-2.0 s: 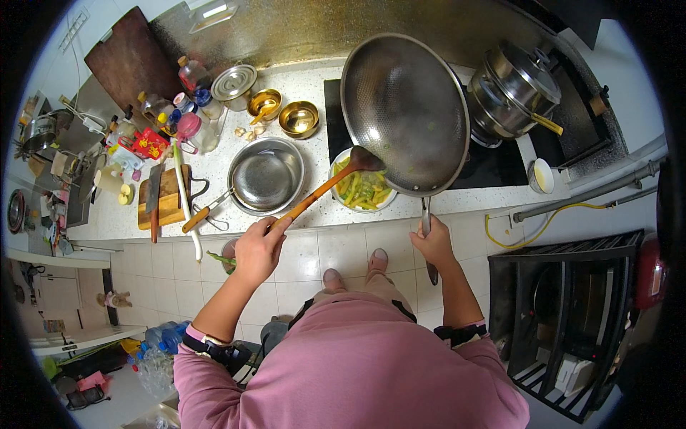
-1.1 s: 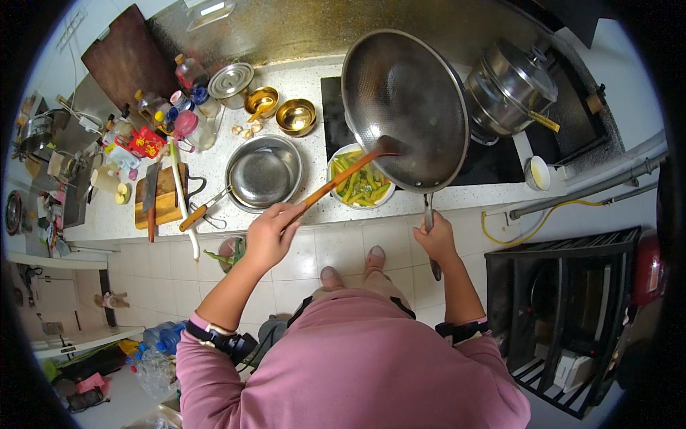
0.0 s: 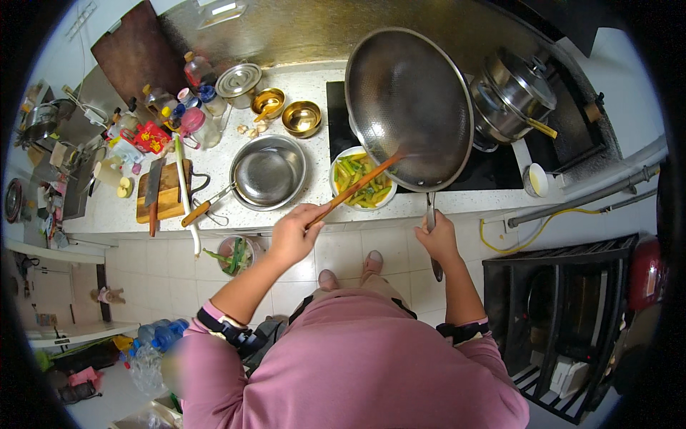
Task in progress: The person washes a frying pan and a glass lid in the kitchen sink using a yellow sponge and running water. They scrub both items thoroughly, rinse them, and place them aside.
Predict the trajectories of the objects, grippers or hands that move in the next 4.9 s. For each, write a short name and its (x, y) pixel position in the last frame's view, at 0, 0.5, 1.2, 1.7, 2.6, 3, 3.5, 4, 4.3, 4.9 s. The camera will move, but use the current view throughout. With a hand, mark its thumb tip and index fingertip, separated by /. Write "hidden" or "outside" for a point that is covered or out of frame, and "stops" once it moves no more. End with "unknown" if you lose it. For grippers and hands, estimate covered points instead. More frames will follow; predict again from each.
steel frying pan: (408, 109) (409, 109) (415, 109) (429, 117) (140, 273) (127, 315) (81, 278) (65, 212) (77, 194) (89, 193)
wooden spatula: (354, 188) (337, 176) (307, 192) (332, 170) (154, 374) (140, 378) (90, 340) (56, 267) (56, 232) (73, 207)
left hand: (321, 225)/(328, 207) (293, 215)/(303, 199) (274, 248)/(275, 231) (309, 246)/(308, 226) (194, 408)/(193, 398) (169, 404)/(173, 401) (102, 359)/(105, 357) (59, 289)/(61, 289) (55, 251)/(57, 252) (68, 219)/(69, 221)
right hand: (417, 230)/(426, 223) (420, 229)/(428, 224) (422, 231)/(431, 227) (450, 224)/(458, 214) (216, 309)/(205, 293) (159, 321)/(153, 313) (90, 281)/(91, 277) (64, 235)/(66, 231) (70, 215)/(72, 214) (76, 217)/(82, 223)

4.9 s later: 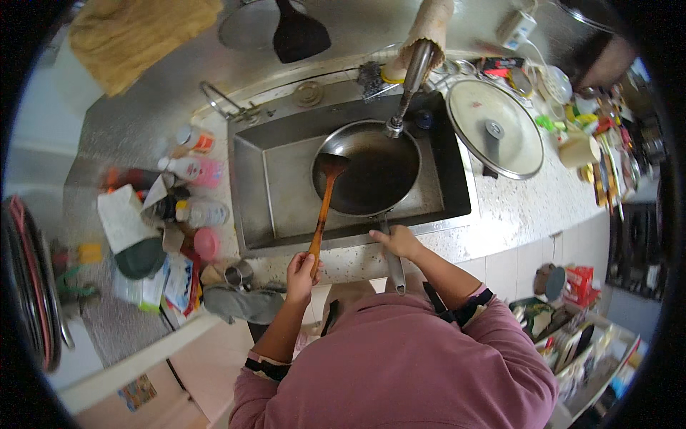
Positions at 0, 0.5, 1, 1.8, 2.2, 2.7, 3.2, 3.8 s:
wooden spatula: (323, 214) (340, 208) (351, 204) (350, 182) (330, 175) (317, 186) (337, 187) (332, 186)
left hand: (309, 254)/(313, 257) (327, 240)/(329, 242) (343, 231)/(344, 231) (332, 199)/(336, 201) (312, 196)/(317, 197) (299, 207)/(304, 208) (321, 203)/(325, 204) (302, 218)/(313, 203)
right hand: (370, 236)/(386, 244) (451, 94)/(448, 83) (441, 95)/(443, 94) (389, 116)/(398, 127) (389, 104)/(391, 108) (403, 118)/(415, 126) (386, 118)/(388, 126) (387, 116)/(393, 129)

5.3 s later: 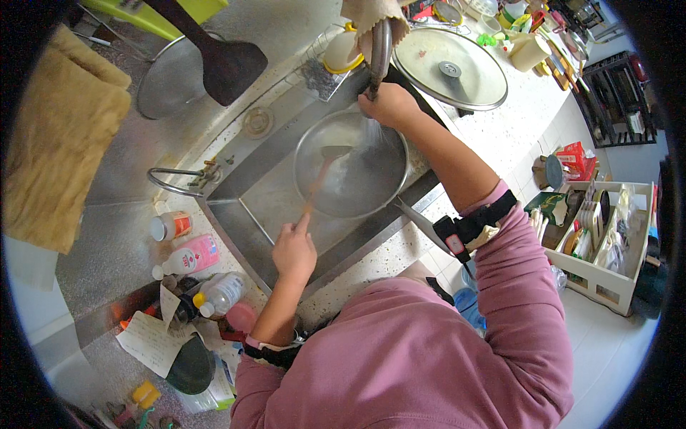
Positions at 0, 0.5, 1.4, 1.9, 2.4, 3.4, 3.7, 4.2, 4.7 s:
steel frying pan: (352, 164) (352, 164) (352, 164) (355, 164) (372, 163) (349, 166) stops
wooden spatula: (316, 188) (339, 182) (322, 192) (312, 197) (308, 197) (347, 186) (357, 184) (381, 192) (378, 179)
yellow and white sponge: (342, 53) (342, 53) (342, 53) (342, 53) (342, 53) (342, 53) (342, 53) (344, 50) (323, 115)
left hand: (307, 237)/(305, 216) (325, 228)/(325, 207) (311, 241)/(309, 220) (305, 244)/(301, 224) (302, 245)/(298, 224) (340, 224)/(335, 205) (370, 225)/(360, 209) (353, 49)/(345, 40) (328, 123)/(305, 103)
right hand: (360, 101)/(372, 103) (353, 103)/(365, 113) (426, 220)/(441, 229) (413, 234)/(413, 236) (431, 237)/(426, 236) (377, 214)/(379, 223) (355, 201)/(347, 212) (395, 217)/(387, 210) (394, 212)/(384, 202)

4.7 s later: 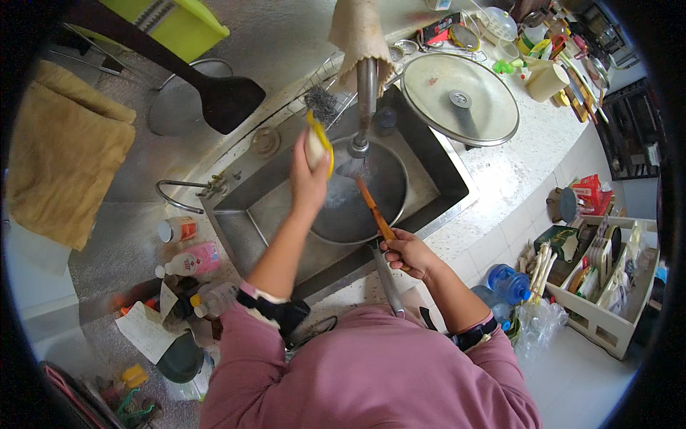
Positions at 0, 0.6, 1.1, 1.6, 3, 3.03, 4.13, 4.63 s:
wooden spatula: (374, 209) (374, 222) (379, 220) (369, 215) (374, 241) (375, 241) (412, 219) (425, 215)
yellow and white sponge: (319, 146) (352, 168) (360, 166) (327, 179) (350, 184) (351, 183) (352, 167) (355, 166)
left hand: (327, 153)/(307, 130) (355, 179)/(348, 161) (365, 174)/(359, 165) (325, 171)/(329, 178) (350, 185)/(350, 172) (351, 186)/(352, 173) (342, 155)/(350, 151) (335, 153)/(352, 148)
right hand: (385, 244)/(379, 232) (392, 277)/(390, 258) (403, 277)/(399, 261) (405, 252)/(390, 259) (394, 284)/(393, 277) (395, 282)/(394, 276) (422, 267)/(424, 262) (430, 262)/(434, 258)

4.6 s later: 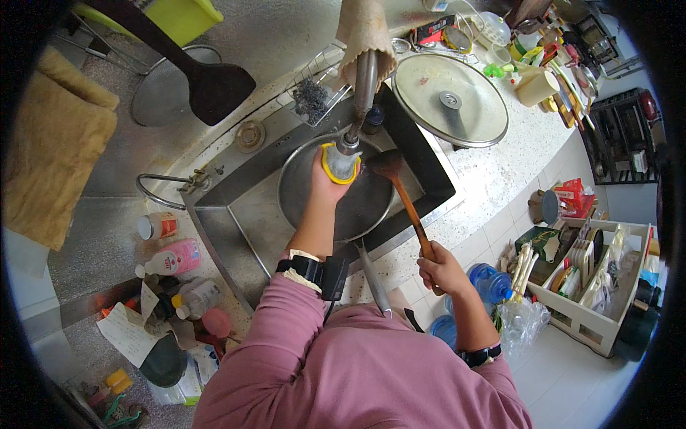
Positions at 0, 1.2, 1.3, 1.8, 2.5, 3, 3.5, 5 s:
wooden spatula: (413, 214) (373, 207) (374, 206) (366, 207) (311, 220) (303, 240) (303, 181) (204, 78)
yellow and white sponge: (341, 163) (324, 79) stops
left hand: (321, 149)/(338, 145) (333, 89)/(318, 68) (328, 120)/(318, 107) (362, 200)/(368, 204) (313, 241)/(308, 216) (304, 256)/(302, 229) (298, 210)/(306, 190) (381, 271)/(386, 272)
right hand: (417, 262)/(421, 257) (400, 238)/(398, 228) (396, 231)/(395, 224) (372, 228)/(373, 240) (361, 89)/(364, 81) (372, 177)/(362, 164) (311, 209)/(314, 197) (387, 100)/(386, 75)

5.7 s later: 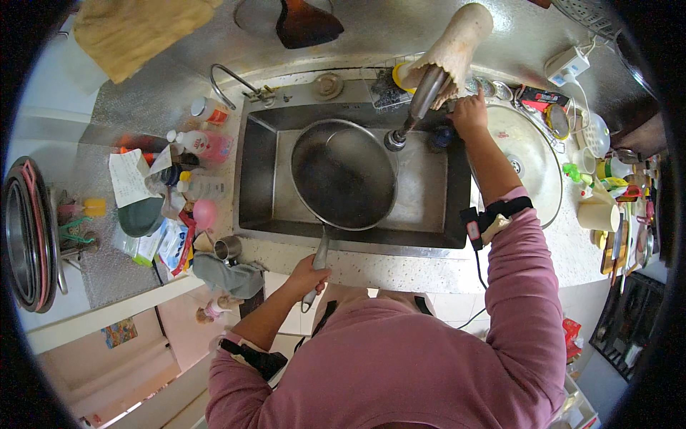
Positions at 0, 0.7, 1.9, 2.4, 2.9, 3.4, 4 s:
steel frying pan: (343, 175) (302, 161) (373, 173) (375, 172) (375, 172) (363, 178) (355, 200)
left hand: (330, 272)/(328, 264) (303, 278)/(295, 269) (355, 260)/(351, 259) (357, 259)/(355, 259) (353, 251)/(353, 254) (348, 267)/(347, 263) (330, 314)/(328, 303)
right hand: (449, 114)/(462, 107) (447, 114)/(460, 102) (400, 143)/(404, 151) (384, 132)/(381, 142) (388, 125)/(390, 130) (428, 88)/(434, 73) (448, 89)/(457, 74)

